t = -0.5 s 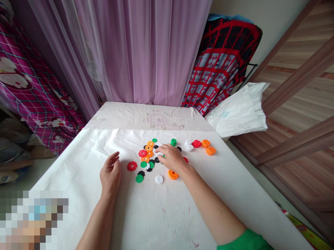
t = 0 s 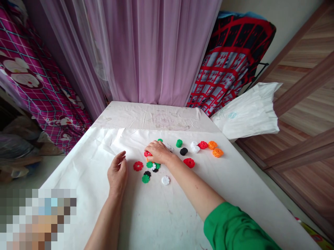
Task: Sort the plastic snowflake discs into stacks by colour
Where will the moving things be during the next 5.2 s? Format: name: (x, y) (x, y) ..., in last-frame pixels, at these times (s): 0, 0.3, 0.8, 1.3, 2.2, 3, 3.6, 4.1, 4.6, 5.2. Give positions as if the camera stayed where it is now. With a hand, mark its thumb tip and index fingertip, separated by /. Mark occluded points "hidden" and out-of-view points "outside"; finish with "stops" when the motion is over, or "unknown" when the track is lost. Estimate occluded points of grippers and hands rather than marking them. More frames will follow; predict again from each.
red snowflake disc: (148, 153) (162, 149) (191, 159) hidden hidden hidden hidden hidden hidden hidden
red snowflake disc: (138, 166) (138, 166) (138, 166) (138, 166) (178, 155) hidden hidden hidden hidden hidden
stack of red discs: (189, 162) (189, 162) (189, 162) (189, 162) (189, 162) (189, 162) (189, 162) (194, 161) (209, 153) (209, 153)
right hand: (148, 157)/(146, 154) (162, 152)/(159, 142) (192, 163)/(188, 152) (176, 152)/(170, 149) (177, 158)/(175, 146) (202, 172)/(195, 174) (191, 169)/(194, 153) (191, 165)/(195, 151) (205, 155)/(214, 146) (206, 158)/(216, 149)

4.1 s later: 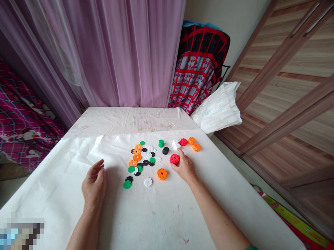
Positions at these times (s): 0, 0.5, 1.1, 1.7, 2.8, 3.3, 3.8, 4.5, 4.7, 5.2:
stack of red discs: (175, 159) (188, 150) stops
white snowflake disc: (158, 160) (158, 160) (158, 160) (158, 160) (158, 160) (158, 160) (163, 159) (152, 177) hidden hidden
left hand: (102, 169)/(102, 162) (102, 169)/(103, 162) (103, 169)/(102, 162) (106, 174)/(109, 166) (110, 183)/(115, 177) (111, 169)/(114, 164) stops
right hand: (174, 163)/(177, 149) (186, 152)/(193, 142) (188, 155)/(195, 145) (186, 164)/(182, 160) (160, 175)/(157, 164) (160, 176)/(157, 169) (164, 160)/(160, 159) (154, 178)/(149, 173) (152, 181)/(147, 177) (150, 184)/(144, 182)

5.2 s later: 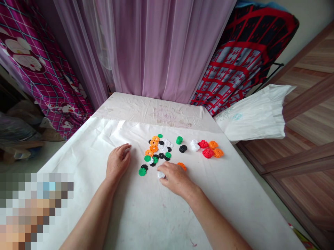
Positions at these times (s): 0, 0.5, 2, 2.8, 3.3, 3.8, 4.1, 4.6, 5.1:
white snowflake disc: (152, 161) (150, 163) (160, 175) hidden hidden hidden hidden hidden hidden
stack of white discs: (161, 175) hidden (161, 177) (163, 166) stops
white snowflake disc: hidden hidden hidden (164, 150) (165, 149) (166, 162) hidden hidden hidden
right hand: (163, 177)/(157, 173) (154, 162)/(149, 163) (164, 179)/(158, 174) (163, 167)/(160, 163) (166, 152)/(164, 149) (167, 165)/(162, 160) (165, 168)/(160, 164) (165, 169)/(163, 165) (156, 162)/(151, 162)

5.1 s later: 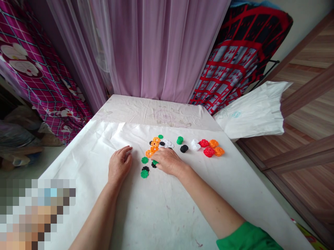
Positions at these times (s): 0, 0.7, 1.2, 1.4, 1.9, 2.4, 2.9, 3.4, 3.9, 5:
green snowflake disc: (155, 162) (171, 145) (182, 138) (181, 138) hidden hidden hidden hidden hidden hidden
green snowflake disc: (170, 155) (170, 155) (170, 155) (170, 155) (170, 155) (169, 156) (173, 149) (180, 138) stops
green snowflake disc: (145, 174) (145, 174) (145, 174) (145, 174) (145, 174) (145, 174) (145, 174) (145, 174) (145, 174) (144, 166)
right hand: (158, 164)/(153, 163) (172, 147)/(169, 144) (184, 139)/(182, 136) (182, 140)/(180, 137) (181, 142)/(178, 143) (172, 158)/(168, 155) (174, 152)/(173, 148) (182, 140)/(181, 137) (172, 148)/(170, 148) (146, 170)/(146, 166)

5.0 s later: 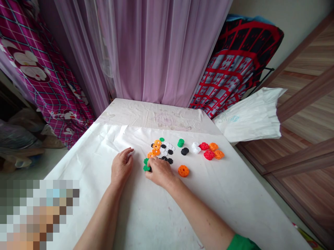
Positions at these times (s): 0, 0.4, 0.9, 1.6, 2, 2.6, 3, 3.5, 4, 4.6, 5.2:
green snowflake disc: (147, 168) (148, 168) (182, 140) (182, 140) (181, 140) (181, 140) hidden hidden hidden hidden hidden
green snowflake disc: (146, 161) (146, 161) (146, 161) (146, 161) (147, 161) (147, 162) (177, 139) (182, 140) (182, 140) hidden hidden
green snowflake disc: (162, 140) (162, 140) (162, 140) (162, 140) (162, 140) (162, 140) (162, 140) (162, 140) (162, 140) (162, 139) (182, 135)
right hand: (148, 172)/(148, 168) (147, 172)/(148, 167) (183, 142)/(183, 139) (173, 146)/(171, 145) (146, 164)/(147, 161) (147, 166)/(148, 161) (177, 143)/(177, 140) (183, 143)/(183, 136) (183, 144)/(178, 140) (164, 142)/(160, 138) (181, 139)/(179, 133)

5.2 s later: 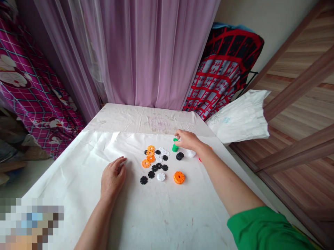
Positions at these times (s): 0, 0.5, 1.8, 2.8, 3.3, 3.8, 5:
green snowflake disc: (176, 140) (182, 153) (181, 153) (177, 145) stops
left hand: (122, 166)/(126, 160) (122, 165)/(125, 160) (122, 166)/(125, 161) (122, 165)/(125, 161) (127, 178)/(129, 170) (129, 181)/(130, 172) (128, 163)/(129, 157)
right hand: (175, 144)/(174, 137) (183, 156)/(180, 149) (180, 155)/(178, 151) (190, 171)/(186, 170) (187, 172)/(184, 171) (176, 180)/(174, 166) (186, 170)/(183, 167)

